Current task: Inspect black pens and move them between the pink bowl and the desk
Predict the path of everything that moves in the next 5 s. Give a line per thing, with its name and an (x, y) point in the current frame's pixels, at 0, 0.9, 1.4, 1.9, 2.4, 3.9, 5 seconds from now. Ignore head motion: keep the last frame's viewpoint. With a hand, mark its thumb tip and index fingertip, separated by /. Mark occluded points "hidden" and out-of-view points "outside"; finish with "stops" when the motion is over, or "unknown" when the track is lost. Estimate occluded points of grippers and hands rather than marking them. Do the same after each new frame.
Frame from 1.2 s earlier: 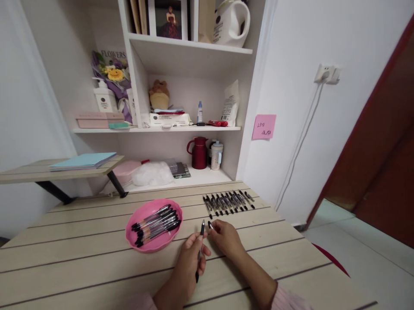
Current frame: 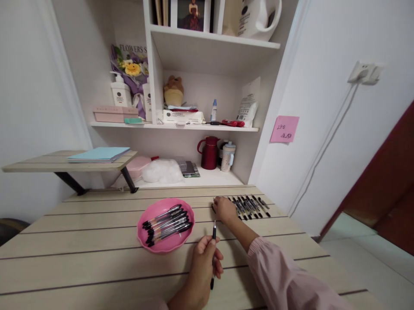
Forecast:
black pen: (213, 255) (213, 260) (214, 261) (214, 261) (213, 262) (212, 261) (216, 217)
left hand: (217, 239)/(218, 242) (220, 242)/(216, 247) (219, 242)/(218, 248) (217, 240)/(220, 247) (218, 240)/(220, 247) (217, 241)/(220, 248) (206, 232)/(210, 231)

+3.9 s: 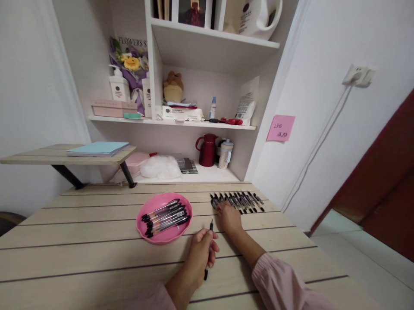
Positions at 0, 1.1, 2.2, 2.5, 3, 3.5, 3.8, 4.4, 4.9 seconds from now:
pink bowl: (164, 218) (164, 218) (164, 218) (164, 218) (142, 220) (133, 222) stops
black pen: (208, 250) (212, 210) (211, 206) stops
black pen: hidden hidden hidden hidden hidden (193, 224) (208, 227) (202, 242) (205, 249)
clear and black pen cap: hidden hidden hidden hidden hidden (209, 214) (221, 216) (217, 223) (218, 225)
left hand: (213, 232)/(216, 238) (203, 224)/(207, 223) (207, 227)/(209, 224) (167, 219)/(164, 204) (141, 217)/(141, 218) (194, 228)/(189, 226) (214, 233)/(208, 233) (211, 239)/(206, 241) (213, 238)/(212, 245)
right hand: (219, 211)/(218, 212) (218, 219)/(216, 219) (218, 217)/(218, 220) (213, 238)/(211, 239) (183, 272)/(173, 245) (208, 219)/(201, 220) (214, 216)/(210, 220) (210, 220)/(210, 227) (211, 217)/(207, 224)

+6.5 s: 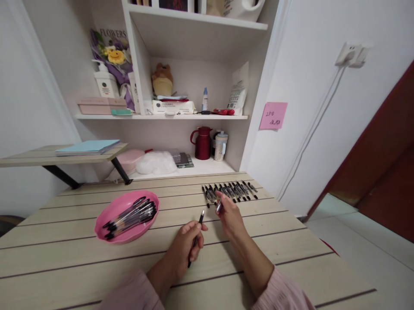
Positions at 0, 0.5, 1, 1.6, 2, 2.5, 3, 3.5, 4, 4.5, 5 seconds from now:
black pen: (196, 239) (184, 228) (180, 225) (181, 227) (183, 229) (183, 228) (183, 229) (183, 229) (183, 229) (178, 227) (176, 227)
clear and black pen cap: (219, 207) (201, 192) (199, 190) (199, 196) stops
left hand: (201, 225)/(205, 229) (190, 214)/(193, 217) (189, 213)/(193, 216) (190, 213)/(194, 217) (192, 215)/(195, 219) (192, 214)/(196, 220) (192, 215)/(196, 220) (192, 215)/(196, 221) (193, 215)/(195, 221) (183, 212)/(187, 214) (182, 211)/(187, 214)
right hand: (222, 196)/(216, 194) (201, 191)/(202, 190) (201, 189)/(203, 188) (220, 202)/(222, 205) (192, 200)/(195, 209) (192, 199)/(193, 207) (194, 201)/(191, 205) (192, 204)/(191, 207) (193, 202)/(194, 205) (204, 200)/(207, 202) (206, 205)/(206, 206)

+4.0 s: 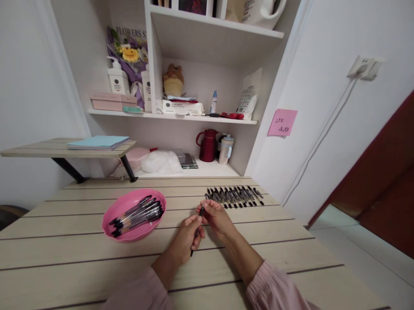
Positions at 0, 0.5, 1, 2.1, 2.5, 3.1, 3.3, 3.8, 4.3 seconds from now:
black pen: (196, 231) (190, 228) (189, 227) (186, 219) (199, 202) (206, 201) stops
left hand: (203, 217)/(204, 223) (191, 213)/(195, 215) (190, 212)/(195, 215) (187, 211)/(189, 212) (185, 209)/(189, 208) (186, 209)/(192, 209) (186, 208)/(192, 209) (187, 208)/(192, 209) (196, 216)/(196, 213)
right hand: (204, 204)/(203, 206) (211, 202)/(214, 204) (213, 207)/(212, 209) (192, 238)/(194, 241) (206, 214)/(203, 214) (208, 208)/(207, 209) (208, 208)/(207, 209) (209, 208)/(207, 208) (203, 239)/(205, 243)

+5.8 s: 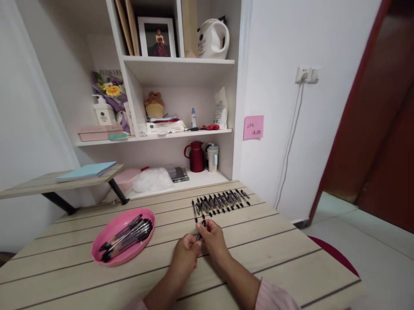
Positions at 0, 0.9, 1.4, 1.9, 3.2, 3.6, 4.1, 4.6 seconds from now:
black pen: (196, 239) (195, 255) (194, 257) (193, 258) (190, 260) (190, 263) (190, 261) (185, 257)
clear and black pen cap: (202, 226) (202, 226) (209, 227) (208, 226) (209, 227) (212, 224) (208, 227) (203, 234)
left hand: (204, 242)/(198, 248) (202, 238)/(203, 242) (200, 236)/(203, 243) (200, 237)/(202, 243) (197, 237)/(201, 245) (200, 242)/(201, 236) (195, 240)/(197, 235) (191, 238)/(191, 235)
right hand: (198, 224)/(201, 232) (201, 221)/(204, 229) (198, 225)/(202, 231) (199, 226)/(197, 228) (199, 227)/(197, 228) (200, 225)/(201, 219) (198, 230)/(201, 226) (194, 218)/(196, 216)

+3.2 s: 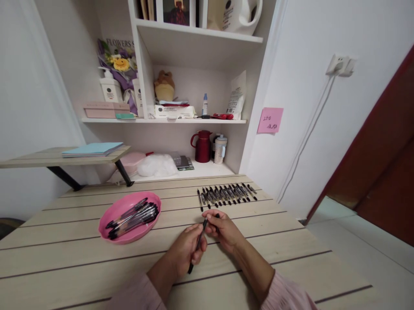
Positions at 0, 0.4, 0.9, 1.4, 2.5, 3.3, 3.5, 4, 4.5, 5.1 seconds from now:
black pen: (197, 246) (197, 249) (196, 247) (191, 243) (184, 235) stops
clear and black pen cap: (217, 216) (220, 214) (214, 216) (208, 223) (193, 200) stops
left hand: (205, 225)/(208, 232) (208, 230)/(209, 224) (204, 228)/(205, 223) (198, 225)/(197, 222) (190, 219)/(189, 217) (189, 216)/(188, 216) stops
right hand: (208, 215)/(205, 216) (209, 214)/(209, 208) (205, 218)/(207, 214) (201, 206)/(202, 204) (198, 206)/(200, 205) (202, 203)/(202, 203) (204, 209)/(200, 206) (200, 206)/(198, 209) (198, 207)/(197, 206) (195, 198)/(200, 199)

